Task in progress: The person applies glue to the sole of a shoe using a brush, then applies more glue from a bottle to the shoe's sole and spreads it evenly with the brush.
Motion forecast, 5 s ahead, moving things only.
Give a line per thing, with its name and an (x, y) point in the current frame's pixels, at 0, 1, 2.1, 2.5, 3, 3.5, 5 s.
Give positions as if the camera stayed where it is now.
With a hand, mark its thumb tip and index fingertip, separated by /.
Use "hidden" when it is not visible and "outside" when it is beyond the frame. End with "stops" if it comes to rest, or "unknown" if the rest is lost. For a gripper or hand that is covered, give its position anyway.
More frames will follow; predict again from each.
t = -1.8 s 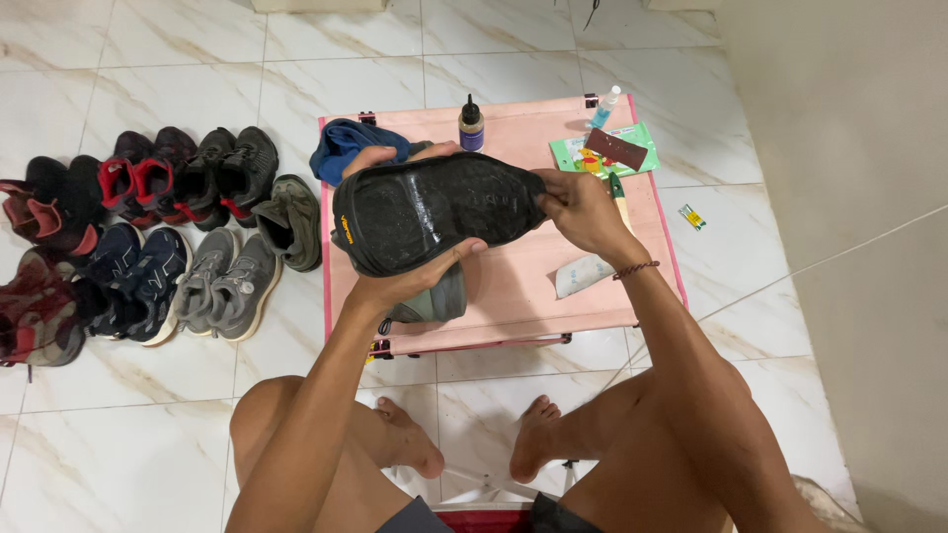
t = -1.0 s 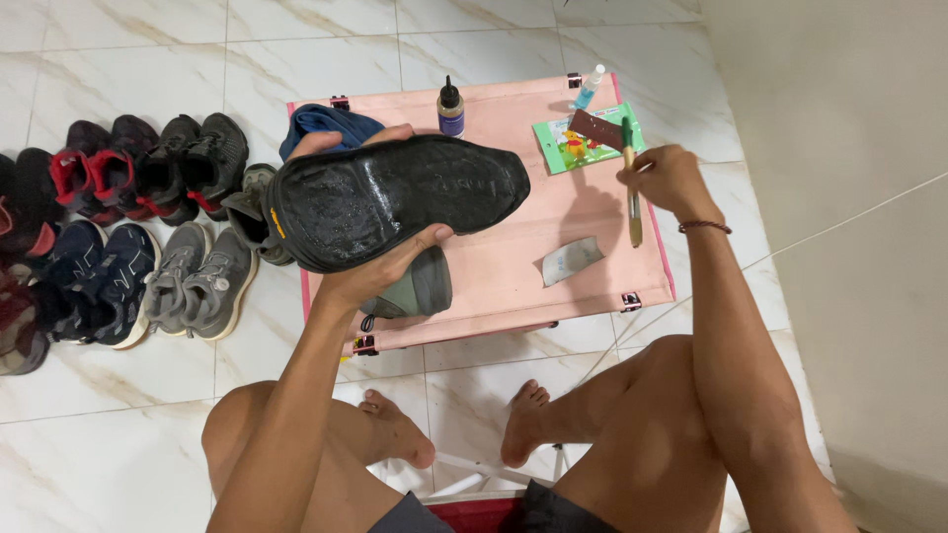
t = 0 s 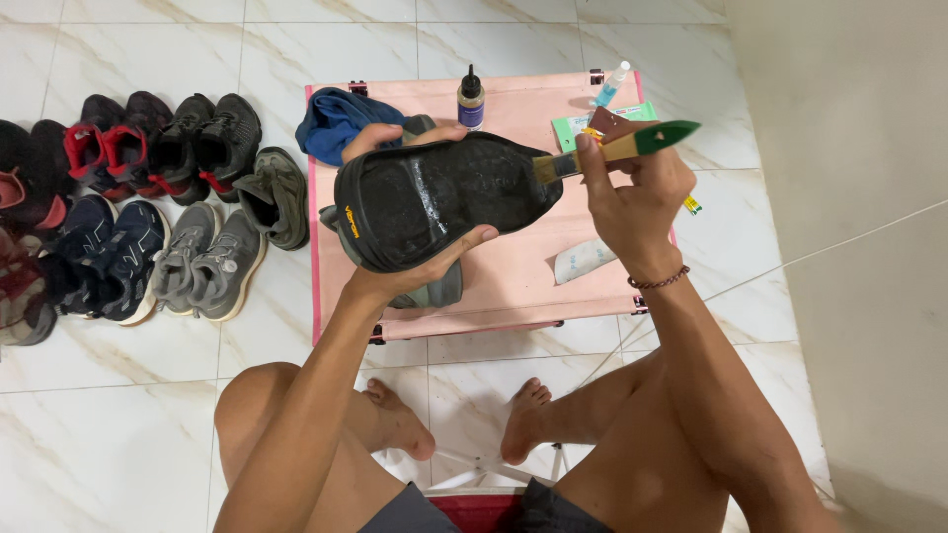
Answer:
black rubber shoe sole: (444, 197) (479, 219) (485, 225) (484, 226) (487, 225) (491, 225) (499, 220)
paintbrush with green-tipped handle: (616, 150) (603, 147) (615, 148) (590, 162) (595, 167) (605, 171) (618, 178)
left hand: (494, 236)/(406, 142) (510, 244)/(457, 208) (518, 235)/(482, 213) (516, 233)/(482, 218) (523, 237)/(486, 218) (523, 236)/(491, 224) (507, 238)/(510, 209)
right hand: (589, 142)/(613, 157) (575, 149)/(581, 154) (592, 145)/(614, 156) (570, 161)/(589, 175) (569, 166)/(585, 170) (578, 156)/(592, 166) (590, 164)/(603, 179)

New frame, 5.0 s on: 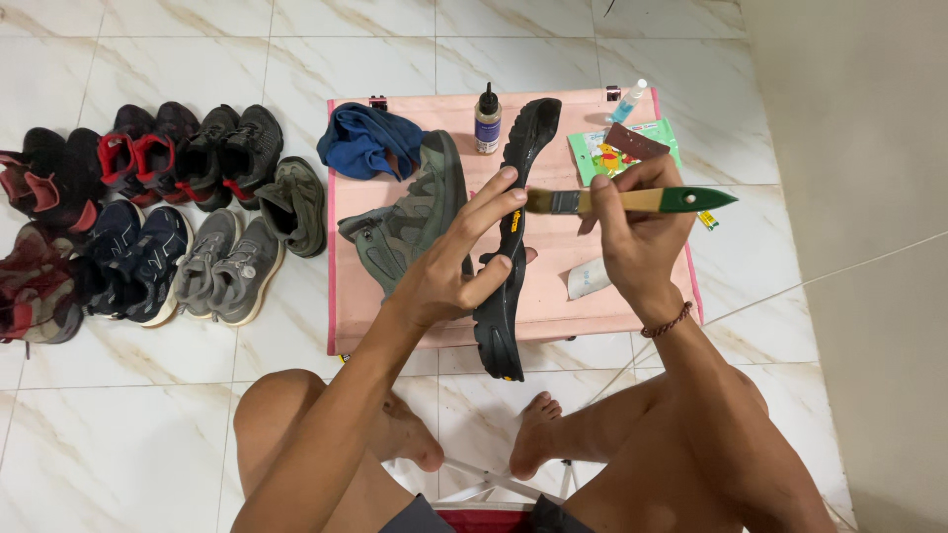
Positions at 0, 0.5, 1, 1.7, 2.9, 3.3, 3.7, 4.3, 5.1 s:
black rubber shoe sole: (511, 240) (509, 238) (506, 231) (510, 230) (508, 226) (509, 238) (500, 239) (492, 227) (477, 215)
paintbrush with green-tipped handle: (630, 200) (617, 215) (613, 211) (628, 212) (610, 199) (615, 208) (613, 248) (591, 276) (560, 343)
left hand: (519, 257)/(523, 230) (504, 262)/(522, 225) (505, 254)/(522, 245) (507, 271)/(520, 213) (506, 268)/(517, 207) (504, 282)/(515, 219) (495, 274)/(506, 215) (480, 261)/(491, 204) (469, 249)/(472, 194)
right hand: (603, 184)/(615, 199) (578, 201)/(596, 217) (576, 197)/(595, 212) (589, 196)/(605, 209) (579, 186)/(592, 199) (586, 193)/(595, 210) (575, 233)/(585, 253) (558, 258)/(575, 277) (524, 321)/(548, 342)

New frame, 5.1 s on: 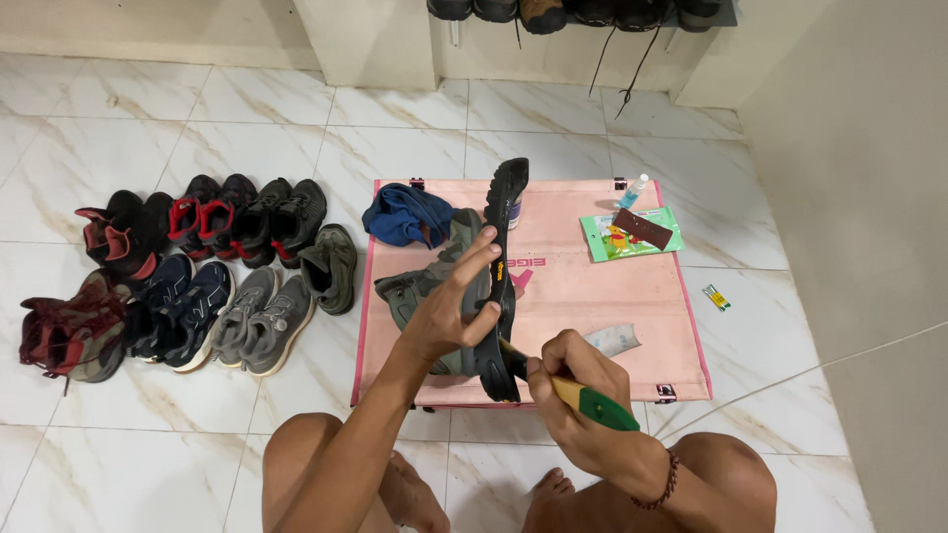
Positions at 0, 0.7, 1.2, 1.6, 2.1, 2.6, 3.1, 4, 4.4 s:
black rubber shoe sole: (501, 278) (497, 276) (505, 281) (509, 286) (502, 285) (493, 281) (511, 286) (524, 326) (524, 362)
paintbrush with green-tipped handle: (569, 392) (600, 356) (585, 317) (580, 314) (631, 295) (599, 325) (667, 267) (582, 289) (623, 292)
left hand: (492, 308)/(498, 261) (494, 307)/(498, 260) (498, 310)/(509, 269) (505, 320)/(512, 270) (532, 308)/(494, 303) (526, 299)/(485, 277) (540, 340)/(502, 279) (528, 375)/(522, 328) (519, 369)/(536, 316)
right hand: (538, 371)/(559, 390) (566, 337)/(578, 360) (562, 319)/(577, 321) (558, 315)/(571, 316) (603, 295)/(620, 299) (575, 322)/(591, 324) (653, 267)/(668, 270) (562, 291)/(578, 294) (597, 286)/(617, 298)

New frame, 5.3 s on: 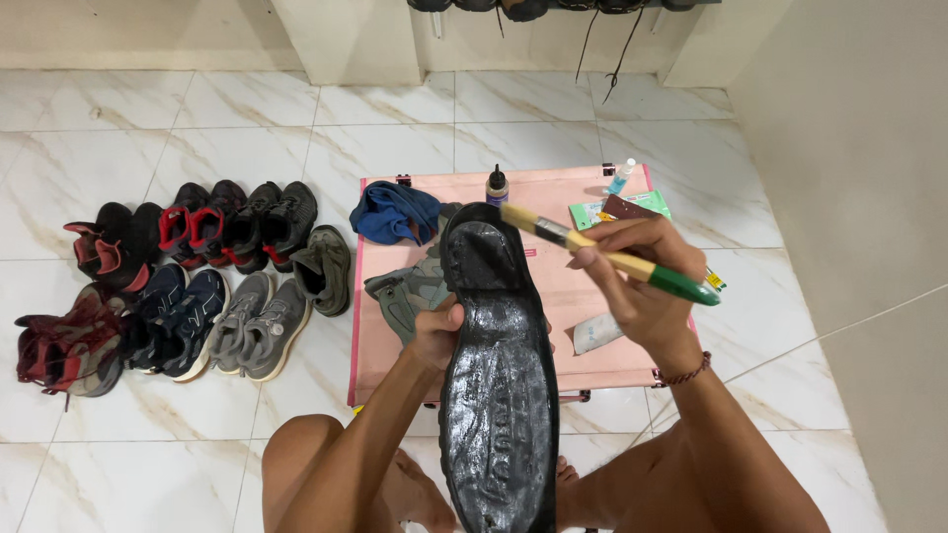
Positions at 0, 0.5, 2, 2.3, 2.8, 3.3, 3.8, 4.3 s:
black rubber shoe sole: (498, 355) (501, 360) (497, 354) (499, 352) (509, 357) (521, 357) (530, 337) (528, 333)
paintbrush with green-tipped handle: (607, 256) (622, 243) (613, 261) (584, 257) (573, 259) (575, 271) (587, 287) (592, 295)
left hand: (470, 317)/(509, 300) (479, 320)/(514, 303) (496, 313)/(529, 291) (494, 314)/(524, 287) (494, 309)/(526, 287) (501, 319)/(529, 293) (516, 329)/(522, 284) (524, 337)/(529, 288)
right hand: (584, 251)/(605, 257) (604, 236)/(622, 242) (601, 277)/(612, 280) (569, 272)/(580, 273) (560, 276)/(566, 278) (567, 281)/(568, 293) (576, 292)/(580, 310) (583, 299)/(587, 319)

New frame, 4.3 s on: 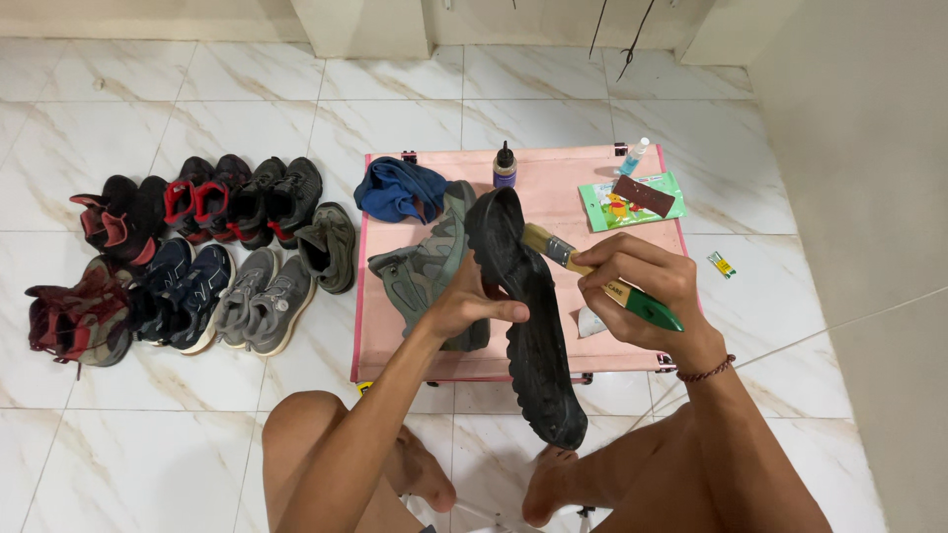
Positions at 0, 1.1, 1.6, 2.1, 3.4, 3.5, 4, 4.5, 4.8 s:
black rubber shoe sole: (532, 315) (505, 278) (501, 273) (500, 272) (470, 273) (473, 277) (498, 279) (544, 301) (543, 281)
paintbrush with green-tipped handle: (600, 278) (581, 295) (598, 296) (607, 296) (621, 240) (627, 244) (618, 252) stops
left hand: (528, 320)/(534, 270) (504, 274)/(474, 215) (490, 264)/(470, 216) (484, 260)/(466, 211) (442, 227)/(498, 225) (454, 226)/(506, 234) (474, 232)/(486, 210) (543, 243)/(553, 241) (533, 233)/(531, 225)
right hand: (590, 282)/(593, 302) (574, 299)/(578, 323) (587, 299)/(593, 321) (595, 298)/(600, 320) (620, 232)/(623, 234) (615, 238)/(623, 245) (612, 241)/(625, 257) (633, 235)/(634, 261) (620, 240)/(628, 252)

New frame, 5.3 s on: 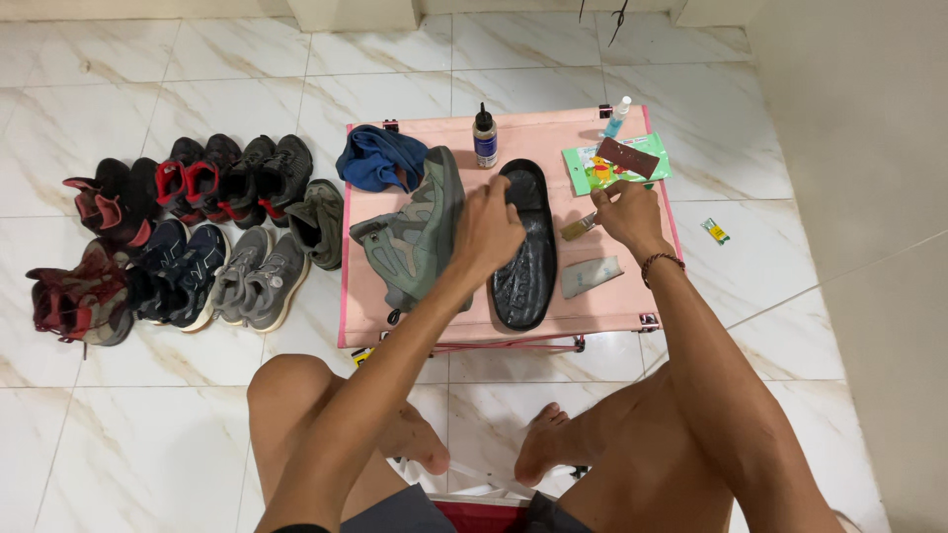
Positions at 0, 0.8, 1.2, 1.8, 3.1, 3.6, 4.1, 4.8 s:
grey-green hiking boot without outsole: (410, 234) (470, 211) (467, 223) (468, 231) (468, 232) (463, 230) (465, 232) (463, 213)
glue bottle with blue label and black nozzle: (484, 138) (484, 138) (484, 138) (483, 126) (505, 115) (467, 97) (516, 126) (524, 165)
left hand: (517, 214)/(514, 192) (476, 192)/(453, 157) (466, 220)/(442, 162) (446, 183)/(452, 157) (418, 170)/(449, 162) (418, 169)/(451, 162) (424, 165)/(420, 133) (516, 297)/(432, 225)
right hand: (593, 198)/(597, 204) (532, 195)/(520, 213) (502, 213)/(500, 208) (495, 148)/(495, 106) (553, 83)/(533, 111) (482, 70)/(492, 95) (572, 104)/(544, 112) (590, 154)/(542, 152)

